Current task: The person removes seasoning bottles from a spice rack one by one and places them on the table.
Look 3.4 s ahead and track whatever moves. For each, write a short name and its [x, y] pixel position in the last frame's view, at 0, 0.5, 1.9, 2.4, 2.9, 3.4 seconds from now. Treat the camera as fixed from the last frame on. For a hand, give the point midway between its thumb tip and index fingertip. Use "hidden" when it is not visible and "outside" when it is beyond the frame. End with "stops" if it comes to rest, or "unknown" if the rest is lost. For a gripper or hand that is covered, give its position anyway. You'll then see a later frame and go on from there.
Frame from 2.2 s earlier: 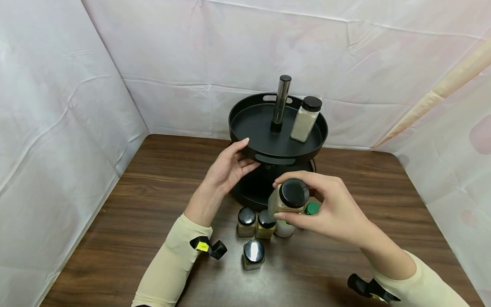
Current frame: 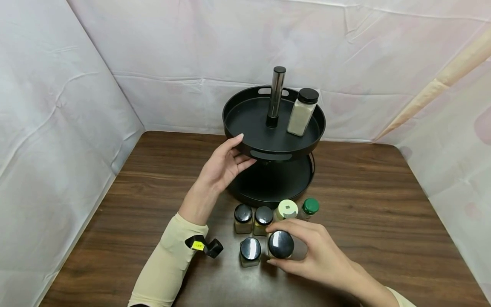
black-lidded jar of brownish seasoning: [279, 246] [278, 247] [272, 249] stops

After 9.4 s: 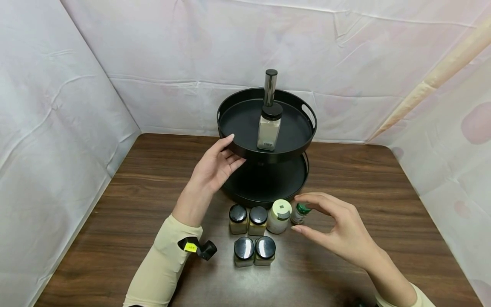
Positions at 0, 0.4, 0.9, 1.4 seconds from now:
right hand: [296, 218] [296, 217] [297, 213] [306, 206]

